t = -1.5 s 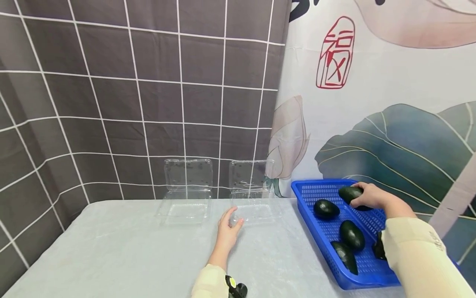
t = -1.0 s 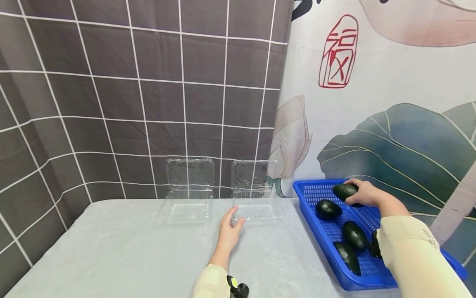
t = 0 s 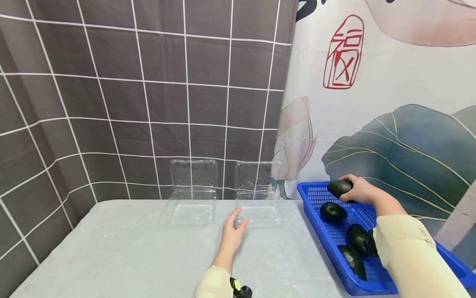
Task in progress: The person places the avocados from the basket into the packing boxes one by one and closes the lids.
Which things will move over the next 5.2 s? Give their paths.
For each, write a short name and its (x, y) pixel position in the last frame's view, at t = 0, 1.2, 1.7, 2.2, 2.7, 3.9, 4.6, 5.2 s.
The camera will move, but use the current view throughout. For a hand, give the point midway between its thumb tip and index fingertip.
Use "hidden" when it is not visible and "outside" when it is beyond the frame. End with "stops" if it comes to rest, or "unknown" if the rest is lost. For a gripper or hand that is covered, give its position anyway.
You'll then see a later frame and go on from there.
dark green avocado: (341, 189) (324, 180) (318, 179) (309, 177) (301, 177) (284, 179) (275, 180) (270, 181)
right hand: (345, 191) (327, 181) (321, 181) (313, 180) (304, 180) (288, 182) (278, 184) (274, 185)

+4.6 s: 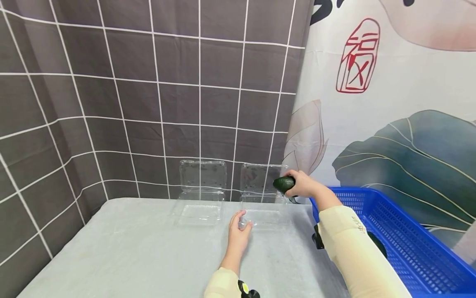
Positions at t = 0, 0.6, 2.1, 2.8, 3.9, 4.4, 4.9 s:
dark green avocado: (285, 184) (280, 184) (273, 207) (273, 209) (276, 214) stops
dark green avocado: (377, 245) (377, 245) (377, 245) (377, 245) (377, 245) (377, 245) (363, 251)
right hand: (288, 187) (284, 188) (275, 209) (273, 208) (306, 185) unknown

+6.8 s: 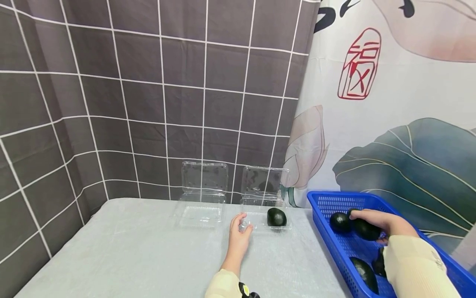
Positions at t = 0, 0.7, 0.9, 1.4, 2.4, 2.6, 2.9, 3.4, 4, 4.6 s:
dark green avocado: (365, 227) (344, 205) (340, 203) (331, 198) (318, 193) (316, 192) (312, 192) (305, 192) (297, 193) (291, 193)
right hand: (360, 216) (345, 197) (340, 196) (332, 194) (319, 190) (317, 189) (314, 189) (307, 189) (300, 191) (292, 190)

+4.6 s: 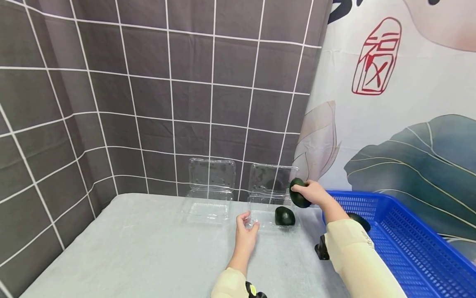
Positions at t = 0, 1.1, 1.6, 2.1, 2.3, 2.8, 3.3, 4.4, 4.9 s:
dark green avocado: (300, 193) (278, 198) (268, 204) (263, 212) (262, 212) (261, 212) (266, 214) stops
right hand: (301, 189) (282, 191) (270, 199) (264, 208) (264, 206) (262, 207) (296, 195) (305, 195) (310, 205)

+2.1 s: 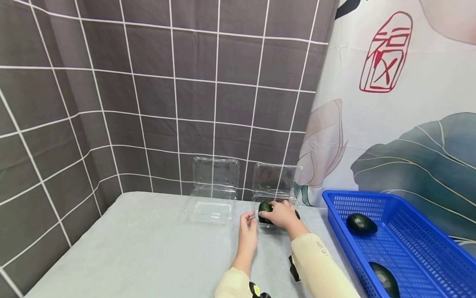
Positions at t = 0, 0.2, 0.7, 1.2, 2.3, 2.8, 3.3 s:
right hand: (268, 208) (268, 206) (267, 207) (301, 195) (311, 195) (315, 205) (310, 227)

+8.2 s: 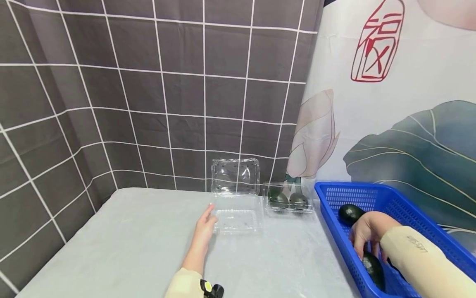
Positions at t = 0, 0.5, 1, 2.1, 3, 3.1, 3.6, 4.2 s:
dark green avocado: (373, 270) (369, 257) (367, 244) (353, 199) (328, 182) (325, 181) (316, 180) (303, 178)
right hand: (361, 257) (366, 248) (366, 236) (353, 195) (330, 175) (328, 173) (322, 168) (308, 168)

